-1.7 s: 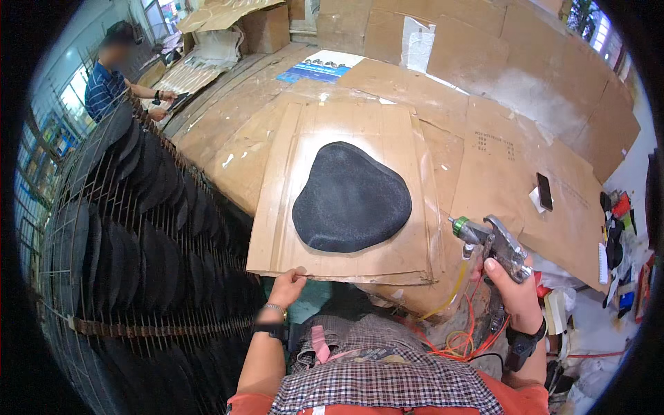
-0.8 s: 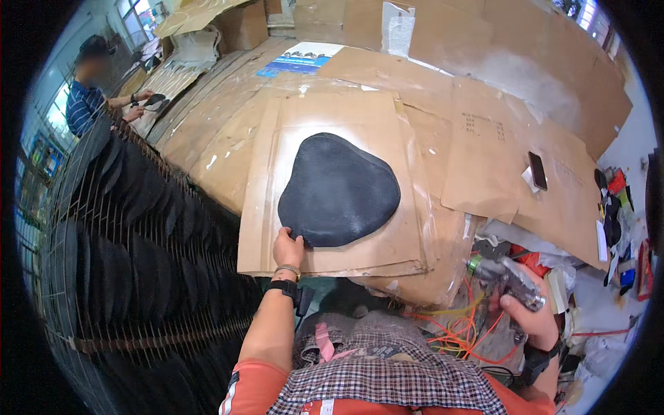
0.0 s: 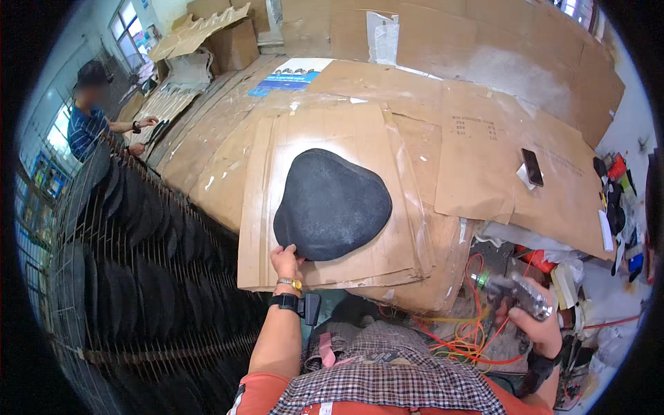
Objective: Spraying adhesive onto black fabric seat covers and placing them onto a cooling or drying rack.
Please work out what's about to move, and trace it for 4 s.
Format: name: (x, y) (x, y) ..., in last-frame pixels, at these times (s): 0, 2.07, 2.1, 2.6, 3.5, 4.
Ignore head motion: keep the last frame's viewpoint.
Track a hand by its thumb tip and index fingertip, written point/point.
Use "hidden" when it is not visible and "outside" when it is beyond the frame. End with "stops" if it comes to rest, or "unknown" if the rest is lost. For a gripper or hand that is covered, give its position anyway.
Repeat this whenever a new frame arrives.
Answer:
metal spray gun with green nozzle: (517, 295) (508, 269) (512, 270) (485, 272) (482, 268) (506, 267)
black fabric seat cover: (331, 205) (183, 267) (180, 269) (173, 288) (202, 288) (212, 275)
left hand: (293, 246)/(286, 245) (138, 283)/(132, 268) (135, 285)/(128, 267) (130, 311)/(113, 280) (165, 300)/(141, 265) (176, 291)/(153, 254)
right hand: (512, 313)/(510, 282) (501, 286)/(501, 261) (505, 287)/(506, 262) (479, 299)/(476, 267) (488, 286)/(490, 271) (510, 286)/(512, 269)

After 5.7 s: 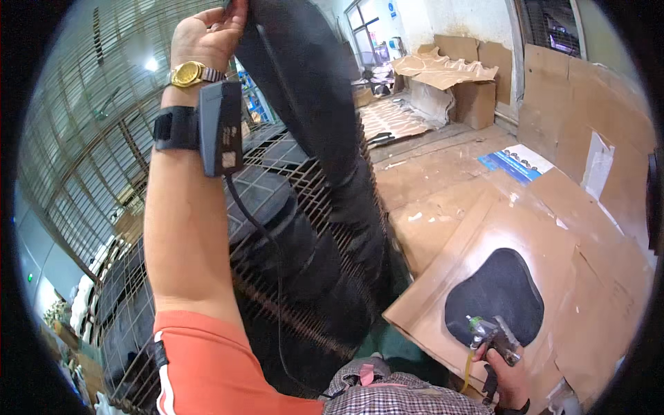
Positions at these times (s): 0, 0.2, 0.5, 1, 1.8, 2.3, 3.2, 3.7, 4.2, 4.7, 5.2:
metal spray gun with green nozzle: (496, 337) (463, 299) (445, 267) (434, 266) (520, 402) (522, 401) (489, 352) (451, 313) (502, 353) outside outside
black fabric seat cover: (301, 88) (275, 105) (267, 92) (274, 124) (274, 124) (274, 124) (274, 124) (274, 124) hidden hidden hidden
black fabric seat cover: (495, 298) (495, 298) (495, 298) (495, 298) (496, 305) (514, 300) (419, 108) (322, 140) stops
left hand: (225, 6)/(237, 3) (236, 44)/(245, 39) (224, 65)/(228, 63) (214, 117)/(215, 118) (443, 307)/(442, 300) (505, 250)/(507, 247) (379, 61)/(381, 60) (264, 138)/(266, 139) (263, 72)/(257, 69) (433, 170)/(427, 154) (402, 272)/(397, 259)
right hand: (491, 351)/(492, 333) (458, 309)/(459, 299) (436, 274)/(440, 269) (430, 273)/(434, 264) (510, 408)/(518, 395) (512, 409)/(521, 396) (478, 360)/(486, 349) (441, 322)/(449, 311) (492, 363)/(499, 350) outside/(528, 412) outside

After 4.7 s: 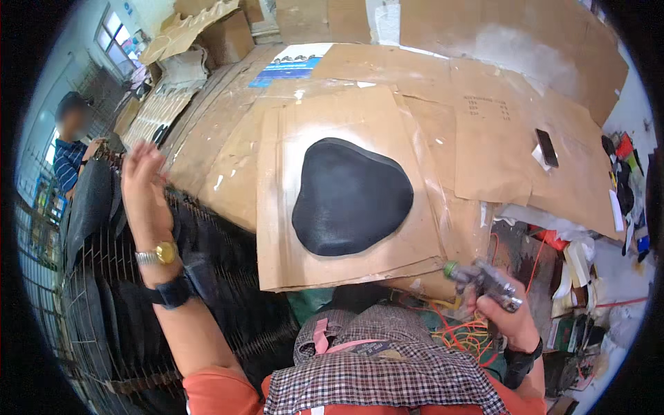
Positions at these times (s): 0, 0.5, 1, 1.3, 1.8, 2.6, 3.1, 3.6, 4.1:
metal spray gun with green nozzle: (486, 283) (476, 300) (516, 270) (493, 308) (504, 272) (519, 292) (531, 287) (524, 274) (510, 293)
black fabric seat cover: (350, 198) (350, 198) (350, 198) (350, 198) (350, 198) (348, 197) (348, 197) (348, 196) (316, 136)
left hand: (149, 156)/(142, 143) (229, 255)/(216, 247) (244, 269)/(233, 260) (263, 264)/(255, 258) (298, 261)/(295, 255) (307, 242)/(303, 241) (308, 237)/(302, 236) (306, 232)/(301, 231) (228, 101)/(228, 95)
right hand: (480, 301)/(477, 271) (474, 317)/(468, 289) (507, 287)/(508, 264) (488, 325)/(486, 292) (498, 292)/(495, 260) (507, 314)/(507, 282) (525, 304)/(524, 277) (521, 290)/(515, 263) (507, 310)/(502, 282)

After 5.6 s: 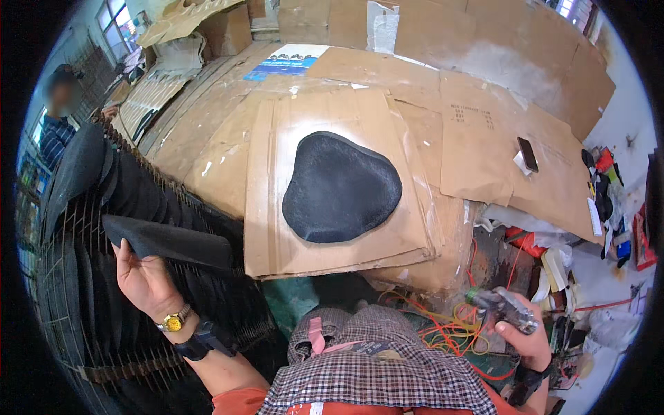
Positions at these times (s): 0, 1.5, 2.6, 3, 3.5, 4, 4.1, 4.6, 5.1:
metal spray gun with green nozzle: (503, 308) (518, 291) (457, 247) (378, 233) (274, 247) (288, 257) (318, 254) (446, 249) (455, 254)
black fabric seat cover: (171, 242) (197, 239) (130, 142) hidden hidden hidden hidden hidden hidden
left hand: (120, 244)/(118, 227) (137, 228)/(136, 206) unknown
right hand: (499, 324)/(497, 296) (510, 309)/(511, 281) (459, 263)/(447, 243) (387, 249)/(369, 228) (274, 265)/(271, 247) (290, 275)/(283, 252) (320, 271)/(309, 248) (443, 262)/(434, 244) (453, 266)/(447, 254)

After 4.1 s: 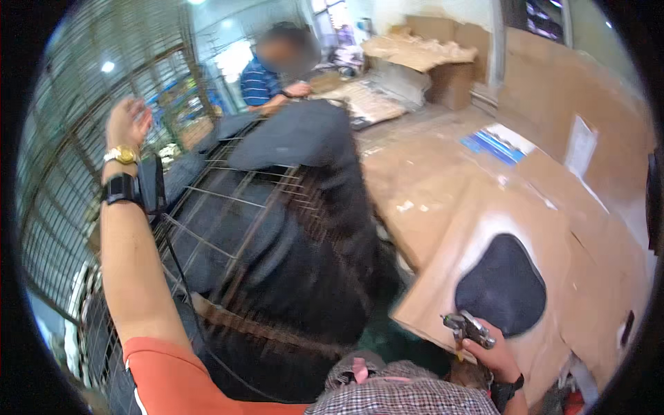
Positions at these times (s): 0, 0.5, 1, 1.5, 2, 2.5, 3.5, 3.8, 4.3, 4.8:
metal spray gun with green nozzle: (469, 330) (532, 375) (533, 382) (527, 386) (513, 372) (489, 332) (507, 330) (482, 307) (458, 314) (469, 321)
black fabric seat cover: (502, 286) (502, 286) (494, 288) (508, 282) (490, 232) (415, 189) (328, 89) (192, 205) (207, 212) (218, 202)
left hand: (130, 95)/(135, 96) (449, 280)/(446, 271) (445, 289)/(443, 281) (478, 262)/(481, 258) (492, 158)/(484, 140) (420, 115)/(421, 109) (212, 32)/(228, 27) (127, 222)/(125, 214) (204, 257)/(197, 236) (217, 246)/(215, 239)
right hand: (464, 342)/(465, 322) (525, 383)/(528, 367) (527, 390)/(528, 380) (518, 395)/(525, 380) (503, 383)/(506, 369) (481, 346)/(486, 330) (500, 339)/(506, 326) (477, 318)/(480, 305) (454, 328)/(456, 312) (465, 333)/(466, 320)

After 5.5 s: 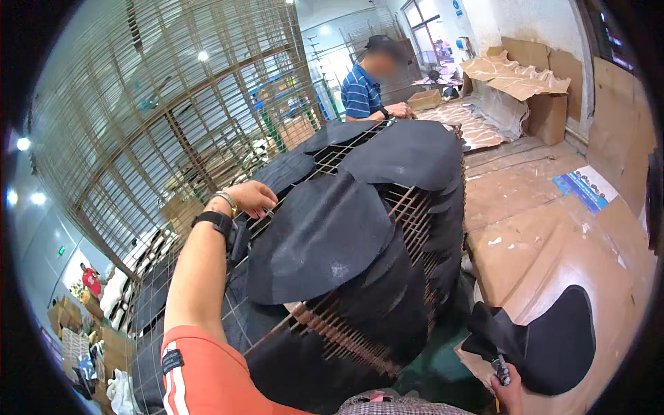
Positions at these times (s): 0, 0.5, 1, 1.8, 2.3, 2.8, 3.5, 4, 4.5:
metal spray gun with green nozzle: (501, 369) (480, 361) (495, 372) hidden hidden hidden hidden hidden hidden
black fabric seat cover: (320, 239) (321, 236) (303, 227) hidden hidden hidden hidden hidden hidden
black fabric seat cover: (494, 332) (494, 332) (494, 332) (479, 332) (549, 348) (548, 356) (542, 342) (556, 350) (550, 342)
left hand: (274, 205)/(276, 204) (271, 200)/(273, 198) (249, 164)/(251, 155) (456, 301)/(453, 300) (581, 313)/(575, 302) (545, 347)/(549, 331) (533, 338)/(531, 323) (567, 361)/(570, 345) (553, 347)/(557, 328)
right hand: (493, 380)/(500, 368) (472, 372)/(480, 358) (486, 380)/(496, 364) unknown

